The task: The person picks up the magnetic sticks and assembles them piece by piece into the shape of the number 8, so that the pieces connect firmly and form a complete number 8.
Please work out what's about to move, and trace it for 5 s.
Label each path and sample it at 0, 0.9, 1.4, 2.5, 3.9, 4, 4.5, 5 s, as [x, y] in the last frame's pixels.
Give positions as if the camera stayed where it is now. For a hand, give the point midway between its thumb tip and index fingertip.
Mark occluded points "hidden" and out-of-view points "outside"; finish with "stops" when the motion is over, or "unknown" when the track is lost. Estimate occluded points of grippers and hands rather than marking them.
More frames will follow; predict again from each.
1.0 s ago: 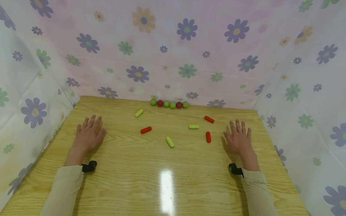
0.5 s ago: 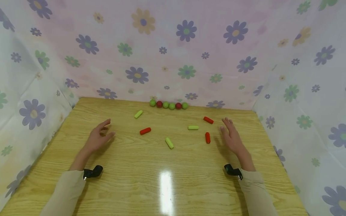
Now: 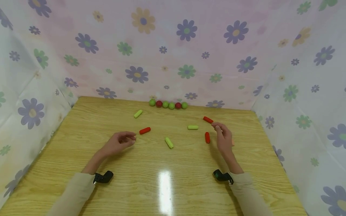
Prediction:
light green magnetic stick: [169, 143] [169, 143] [169, 143] [171, 141] [171, 131] [170, 130] [170, 129] [170, 126]
left hand: [137, 139] [160, 145] [167, 142] [171, 140] [172, 130] [171, 129] [172, 129] [171, 126]
right hand: [218, 126] [197, 129] [193, 125] [193, 113] [190, 105] stops

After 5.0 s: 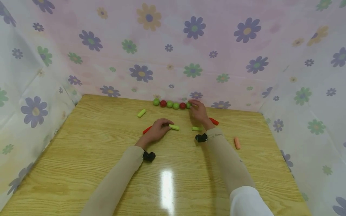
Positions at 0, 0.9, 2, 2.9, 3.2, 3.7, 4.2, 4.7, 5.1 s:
light green magnetic stick: [174, 127] [173, 123] [174, 123] [171, 119] stops
green magnetic ball: [189, 106] [190, 107] [189, 111] [181, 117] [181, 118] stops
left hand: [175, 126] [174, 123] [175, 123] [171, 119] stops
right hand: [193, 104] [195, 105] [192, 110] [184, 116] [184, 117] stops

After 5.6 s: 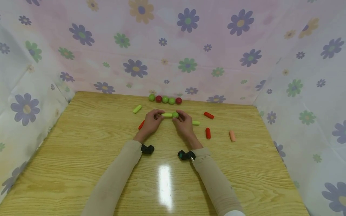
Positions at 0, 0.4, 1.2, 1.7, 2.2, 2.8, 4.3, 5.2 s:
left hand: [167, 115] [167, 115] [162, 111] [157, 104] [154, 98] [154, 96] [153, 97] [154, 103]

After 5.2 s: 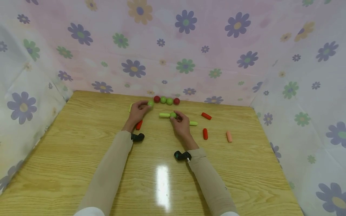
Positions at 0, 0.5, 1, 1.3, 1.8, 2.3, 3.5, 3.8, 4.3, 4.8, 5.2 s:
green magnetic ball: [151, 104] [153, 107] [154, 111] [155, 112] stops
red magnetic stick: [139, 125] [139, 125] [139, 125] [139, 125] [139, 125] [139, 125] [139, 125] [139, 125] [142, 127] [146, 126] [152, 126]
left hand: [152, 104] [154, 107] [156, 111] [157, 112] [158, 113] [159, 113] [147, 114] [142, 121] [144, 128] [148, 126] [154, 126]

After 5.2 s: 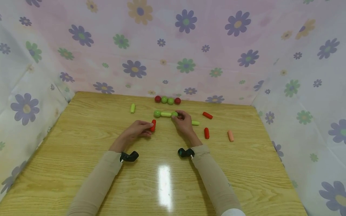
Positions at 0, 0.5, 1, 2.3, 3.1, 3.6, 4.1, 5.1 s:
left hand: [156, 126] [158, 123] [158, 122] [157, 120] [152, 120] [152, 111] [153, 101] [160, 96]

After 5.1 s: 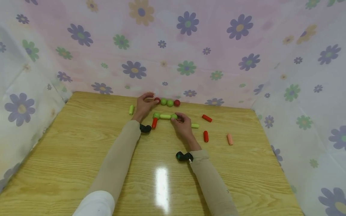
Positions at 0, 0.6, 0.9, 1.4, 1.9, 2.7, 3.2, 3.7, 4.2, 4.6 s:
dark red magnetic ball: [157, 100] [157, 100] [156, 99] [155, 101] [152, 110] [149, 128] [150, 132] [152, 131] stops
left hand: [160, 98] [161, 100] [160, 99] [158, 101] [155, 108] [154, 129] [155, 132] [156, 132] stops

